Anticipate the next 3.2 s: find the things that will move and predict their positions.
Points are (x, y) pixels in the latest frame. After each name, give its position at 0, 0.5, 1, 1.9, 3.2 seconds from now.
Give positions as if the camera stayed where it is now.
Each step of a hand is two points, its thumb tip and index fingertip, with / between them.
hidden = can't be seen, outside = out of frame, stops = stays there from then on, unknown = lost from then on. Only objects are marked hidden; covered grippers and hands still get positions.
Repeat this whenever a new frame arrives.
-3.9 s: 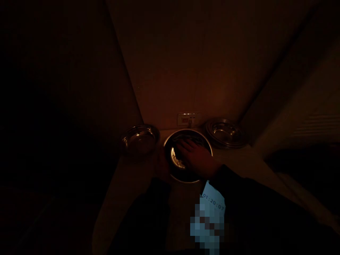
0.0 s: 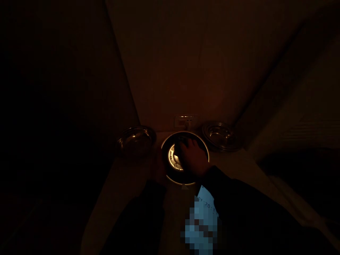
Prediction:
dark cleaning cloth: (184, 151) (172, 175) (174, 177) (200, 157) (190, 144)
right hand: (181, 151)/(177, 143) (172, 183)/(166, 174) (177, 188)/(166, 176) (207, 172)/(197, 160) (193, 143)/(183, 135)

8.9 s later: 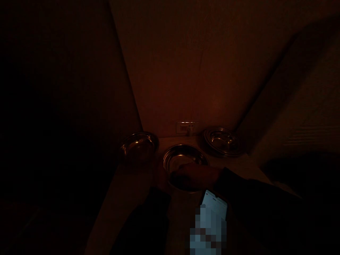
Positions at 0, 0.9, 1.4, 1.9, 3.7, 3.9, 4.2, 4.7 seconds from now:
dark cleaning cloth: (181, 180) (190, 158) (180, 187) (198, 178) hidden (194, 175) (188, 155) (174, 174)
right hand: (182, 184)/(173, 183) (187, 155)/(181, 152) (183, 194)/(173, 196) (201, 185)/(198, 191) unknown

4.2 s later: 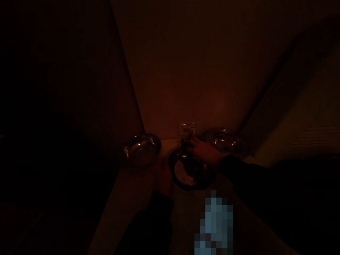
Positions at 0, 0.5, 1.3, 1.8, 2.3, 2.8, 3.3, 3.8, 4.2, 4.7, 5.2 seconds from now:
dark cleaning cloth: (191, 157) (177, 177) (184, 162) (181, 171) (191, 164) (159, 206) (145, 228) (126, 248) (139, 243) (156, 226) (158, 213)
right hand: (191, 154)/(184, 154) (180, 183)/(170, 178) (187, 166)/(180, 164) (177, 172)/(169, 170) (187, 151)/(181, 143) (164, 178)/(160, 157) (150, 211)/(146, 197) outside (154, 235)/(152, 215) (170, 214)/(163, 200) (190, 207)/(184, 202)

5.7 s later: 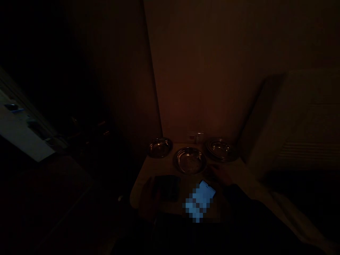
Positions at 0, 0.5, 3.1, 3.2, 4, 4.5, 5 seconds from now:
stack of steel plates: (222, 149) (222, 149) hidden (224, 145) (212, 143) (200, 143) (193, 151)
left hand: (158, 186)/(156, 178) (179, 161)/(180, 161) unknown

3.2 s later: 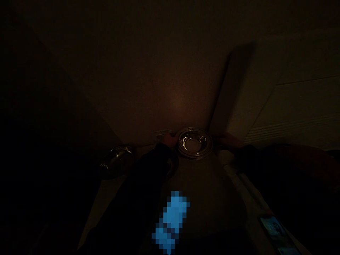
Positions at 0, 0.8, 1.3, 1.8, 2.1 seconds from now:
stack of steel plates: (194, 143) (179, 148) (166, 150) (159, 161) (161, 162)
left hand: (181, 136)/(180, 137) (161, 142)/(161, 142) (146, 147)/(147, 147) (141, 156)/(143, 158) (145, 159)/(146, 160)
right hand: (209, 138)/(207, 138) (195, 144)/(195, 145) (182, 147)/(181, 151) (172, 155)/(172, 154) (171, 159)/(172, 158)

